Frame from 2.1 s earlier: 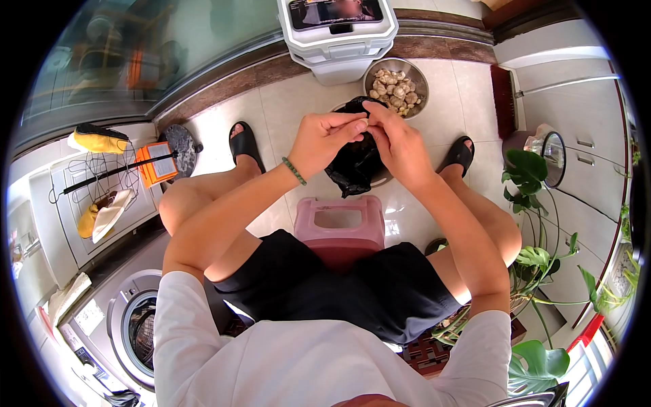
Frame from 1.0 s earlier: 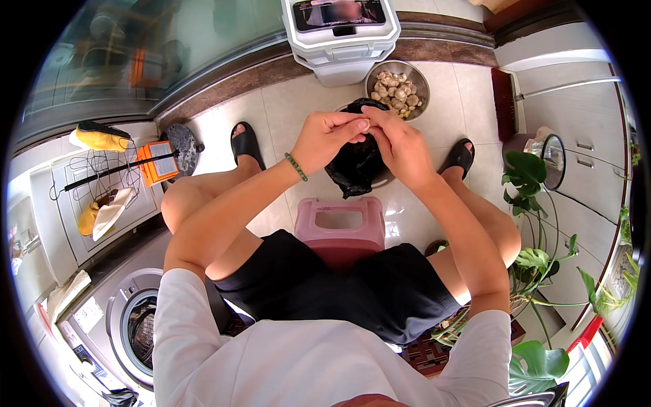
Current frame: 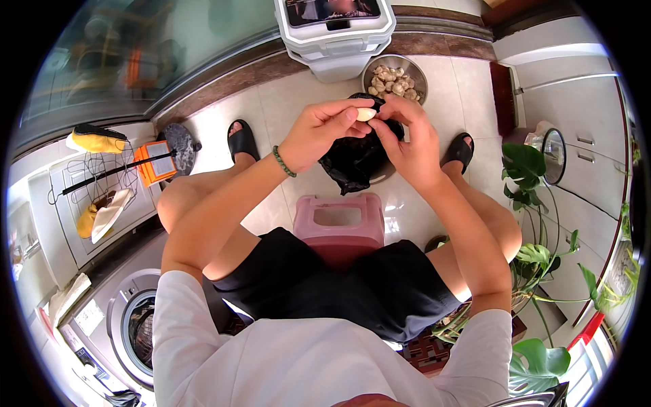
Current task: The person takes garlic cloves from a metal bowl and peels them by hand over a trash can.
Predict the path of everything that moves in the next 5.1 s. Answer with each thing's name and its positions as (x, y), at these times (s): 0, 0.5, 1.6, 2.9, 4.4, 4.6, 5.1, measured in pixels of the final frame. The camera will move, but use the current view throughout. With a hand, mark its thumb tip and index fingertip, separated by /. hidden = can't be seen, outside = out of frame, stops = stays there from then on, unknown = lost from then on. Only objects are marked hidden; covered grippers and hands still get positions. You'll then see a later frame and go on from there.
garlic clove: (365, 114) (369, 115) (365, 117) (362, 127) (366, 115) stops
left hand: (354, 111)/(371, 104) (360, 123)/(372, 99) (359, 123)/(369, 102) (355, 116)/(365, 116) (357, 124)/(366, 104) stops
right hand: (376, 122)/(385, 97) (378, 124)/(384, 109) (377, 127)/(387, 101) (368, 137)/(360, 108) (377, 119)/(378, 110) (379, 120)/(381, 112) (378, 123)/(383, 118)

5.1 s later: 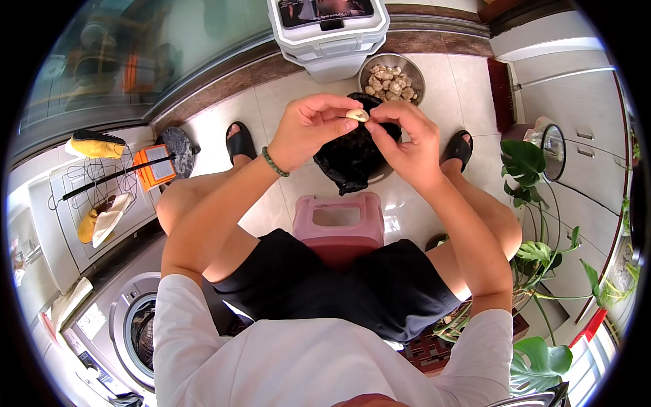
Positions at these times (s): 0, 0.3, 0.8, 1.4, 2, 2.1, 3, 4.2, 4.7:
garlic clove: (357, 115) (356, 114) (359, 121) (358, 122) (357, 114) (356, 113) (360, 121) (360, 130) (360, 128)
left hand: (350, 125)/(358, 105) (349, 120)/(357, 103) (355, 127)/(363, 103) (352, 129)/(358, 117) (350, 122)/(359, 105) (348, 119)/(357, 102) (353, 121)/(364, 113) (356, 135)/(361, 125) (356, 135)/(361, 126)
right hand: (373, 123)/(377, 117) (375, 121)/(378, 116) (368, 130)/(371, 106) (368, 131)/(363, 109) (372, 127)/(375, 105) (372, 128)/(374, 108) (378, 123)/(377, 112) (368, 132)/(372, 125) (367, 132)/(371, 126)

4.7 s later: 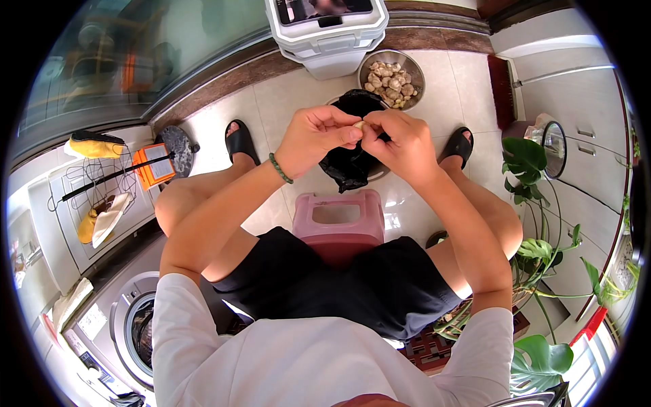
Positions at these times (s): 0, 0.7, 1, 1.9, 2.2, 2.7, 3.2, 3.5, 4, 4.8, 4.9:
left hand: (355, 131)/(359, 123) (353, 131)/(358, 123) (352, 126)/(355, 117) (351, 131)/(355, 121) (348, 122)/(353, 111) (356, 131)/(359, 117) (355, 131)/(358, 120) (354, 130)/(357, 118) (345, 114)/(355, 107) (346, 111)/(357, 120) (347, 109)/(358, 120)
right hand: (366, 129)/(370, 122) (374, 123)/(370, 115) (371, 123)/(369, 116) (378, 115)/(382, 111) (381, 118)/(376, 110) (370, 124)/(368, 113) (370, 121)/(365, 113) (372, 120)/(371, 114) (377, 115)/(383, 108) (365, 132)/(360, 121) (364, 133)/(357, 116)

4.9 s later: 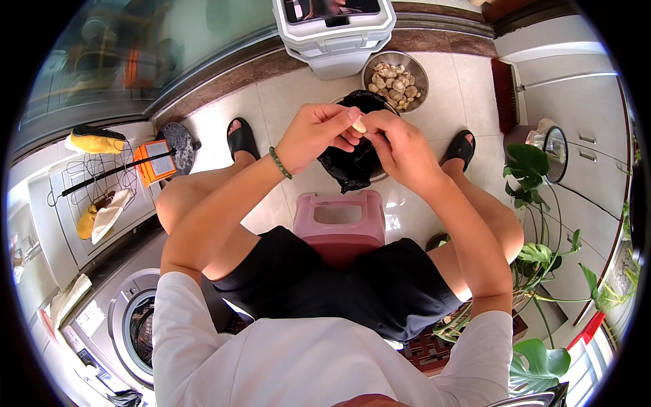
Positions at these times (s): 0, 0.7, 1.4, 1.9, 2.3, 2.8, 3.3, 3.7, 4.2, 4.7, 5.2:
garlic clove: (358, 124) (358, 122) (361, 121) (362, 117) (368, 115) (363, 116) (362, 113) (364, 115) (368, 116) (365, 111) (363, 116)
left hand: (353, 110)/(364, 122) (352, 106)/(362, 124) (351, 103)/(366, 121) (349, 105)/(368, 114) (356, 113)/(369, 103) (356, 111)/(360, 102) (360, 124)/(362, 107) (363, 126)/(363, 112) (362, 125)/(366, 111) (357, 120)/(364, 107) (359, 125)/(366, 108)
right hand: (371, 135)/(364, 117) (369, 134)/(367, 118) (371, 133)/(370, 119) (374, 128)/(380, 112) (381, 118)/(378, 114) (378, 114)/(374, 118) stops

